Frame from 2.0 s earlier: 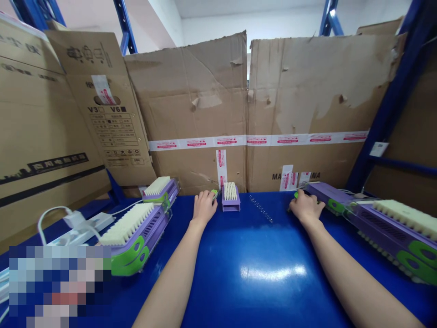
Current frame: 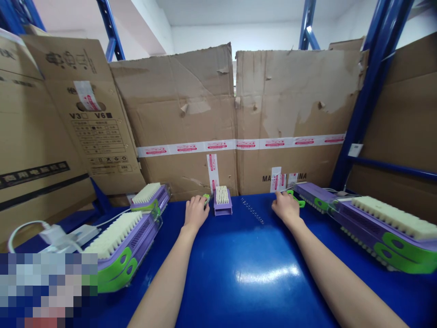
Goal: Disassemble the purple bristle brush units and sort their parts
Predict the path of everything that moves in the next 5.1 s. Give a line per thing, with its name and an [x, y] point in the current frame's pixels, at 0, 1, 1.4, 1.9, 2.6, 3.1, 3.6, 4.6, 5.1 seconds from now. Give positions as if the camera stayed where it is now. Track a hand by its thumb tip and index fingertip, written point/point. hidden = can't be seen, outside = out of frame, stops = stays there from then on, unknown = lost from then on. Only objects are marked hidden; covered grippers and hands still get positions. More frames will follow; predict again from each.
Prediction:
green plastic end clip: [296, 198] [296, 198] [296, 198] [293, 194] [291, 192] stops
right hand: [278, 200]/[277, 197] [276, 201]/[276, 201] [277, 199]/[280, 197] [280, 201]/[281, 199] [280, 201]/[279, 200] [288, 200]/[291, 201] [285, 200]/[284, 199] [286, 197]/[287, 194] [276, 206]/[273, 193]

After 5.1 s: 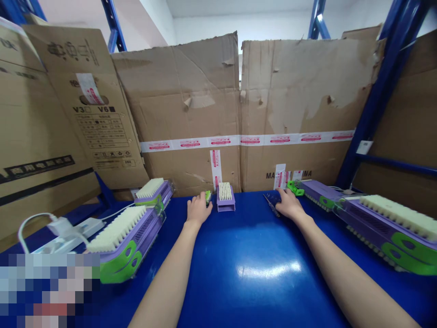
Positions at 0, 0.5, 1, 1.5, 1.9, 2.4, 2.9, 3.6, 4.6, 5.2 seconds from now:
small green brush insert: [208, 196] [207, 196] [227, 191] [237, 201] [235, 202] [240, 194] [282, 191] [275, 190] stops
left hand: [209, 201]/[206, 197] [210, 202]/[206, 197] [223, 199]/[224, 189] [238, 207]/[238, 200] [229, 200]/[231, 195] [231, 201]/[227, 188] [206, 195]/[199, 190] [209, 198]/[203, 191] stops
right hand: [280, 203]/[276, 190] [287, 198]/[285, 192] [258, 197]/[251, 181] [243, 208]/[238, 194] [236, 211]/[234, 197] [245, 196]/[244, 191] [281, 193]/[283, 191] [280, 195]/[280, 191] [274, 197]/[272, 190] [281, 195]/[281, 191]

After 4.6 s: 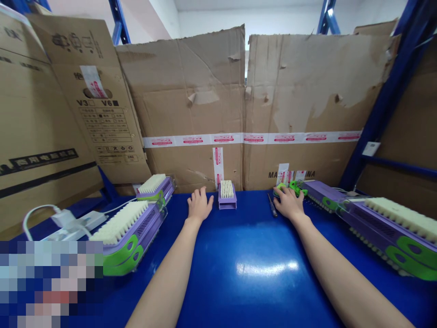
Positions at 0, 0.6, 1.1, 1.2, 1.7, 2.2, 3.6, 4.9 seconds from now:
right hand: [276, 197]/[274, 190] [283, 195]/[284, 191] [293, 199]/[294, 200] [292, 199]/[293, 199] [297, 201]/[299, 196] [277, 198]/[275, 190] [282, 196]/[276, 191] [283, 196]/[277, 190]

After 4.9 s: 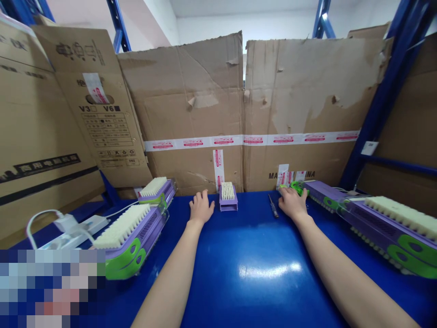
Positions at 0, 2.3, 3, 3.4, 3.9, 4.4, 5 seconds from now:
purple brush shell with bristles: [228, 196] [228, 196] [228, 196] [227, 194] [234, 195] [240, 186] [245, 201]
purple and green bristle brush: [325, 196] [319, 177] [233, 227] stops
clear plastic cap: hidden hidden [213, 229] [205, 228] stops
right hand: [284, 197]/[278, 191] [309, 169]/[320, 163] [237, 241]/[225, 205] [226, 197]/[227, 183] [230, 193]/[237, 184] [243, 187]/[252, 170] [248, 184]/[256, 191]

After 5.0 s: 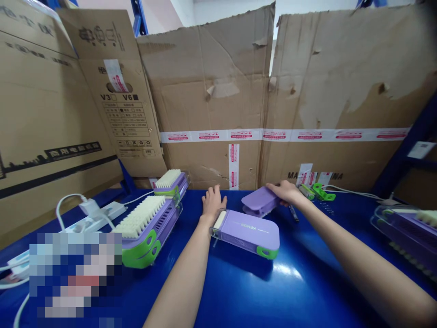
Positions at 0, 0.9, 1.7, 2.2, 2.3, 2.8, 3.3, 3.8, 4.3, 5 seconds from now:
purple brush shell with bristles: [261, 200] [253, 195] [356, 191] [348, 196] [349, 196] [357, 198] stops
purple and green bristle brush: [247, 233] [247, 233] [247, 233] [247, 233] [247, 233] [247, 233] [247, 233] [244, 209] [254, 205] [242, 203]
clear plastic cap: [218, 226] [218, 226] [218, 226] [218, 226] [218, 226] [218, 226] [218, 226] [230, 218] [257, 220] [259, 208]
left hand: [224, 196]/[219, 187] [224, 197]/[219, 187] [225, 197]/[220, 187] [225, 198]/[220, 187] [225, 198]/[220, 187] [225, 198]/[220, 188] [225, 198]/[220, 187] [226, 195]/[223, 187] [241, 204]/[228, 184] [235, 192]/[231, 182]
right hand: [265, 183]/[273, 190] [252, 202]/[250, 183] [343, 184]/[351, 182] [334, 191]/[343, 188] unknown

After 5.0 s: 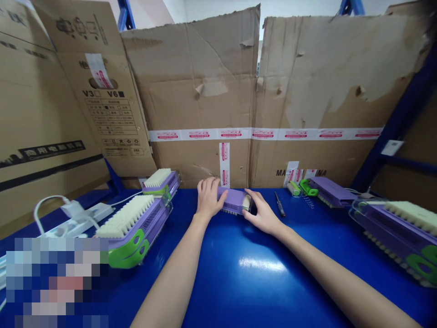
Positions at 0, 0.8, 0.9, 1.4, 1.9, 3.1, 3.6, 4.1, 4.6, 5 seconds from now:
purple and green bristle brush: [232, 200] [230, 196] [231, 196] [232, 196] [232, 198] [221, 190] stops
clear plastic cap: [249, 205] [246, 198] [246, 198] [253, 198] [254, 198] [249, 200] stops
small dark screwdriver: [280, 205] [280, 205] [280, 205] [280, 205] [280, 205] [280, 205] [275, 200] [270, 196] [262, 195] [262, 197]
left hand: [225, 190]/[221, 180] [225, 191]/[220, 185] [225, 192]/[221, 185] [223, 184]/[220, 185] [227, 188]/[224, 188] [218, 184]/[210, 183] [212, 186]/[209, 180] [226, 190]/[218, 184] [225, 189]/[215, 184] [222, 195]/[219, 181]
right hand: [244, 211]/[243, 190] [238, 204]/[242, 185] [240, 204]/[244, 185] [245, 203]/[250, 186] [247, 198]/[248, 189] [247, 197]/[251, 193] [263, 194]/[266, 185] [275, 204]/[273, 196] [270, 203]/[264, 191] [270, 204]/[263, 192]

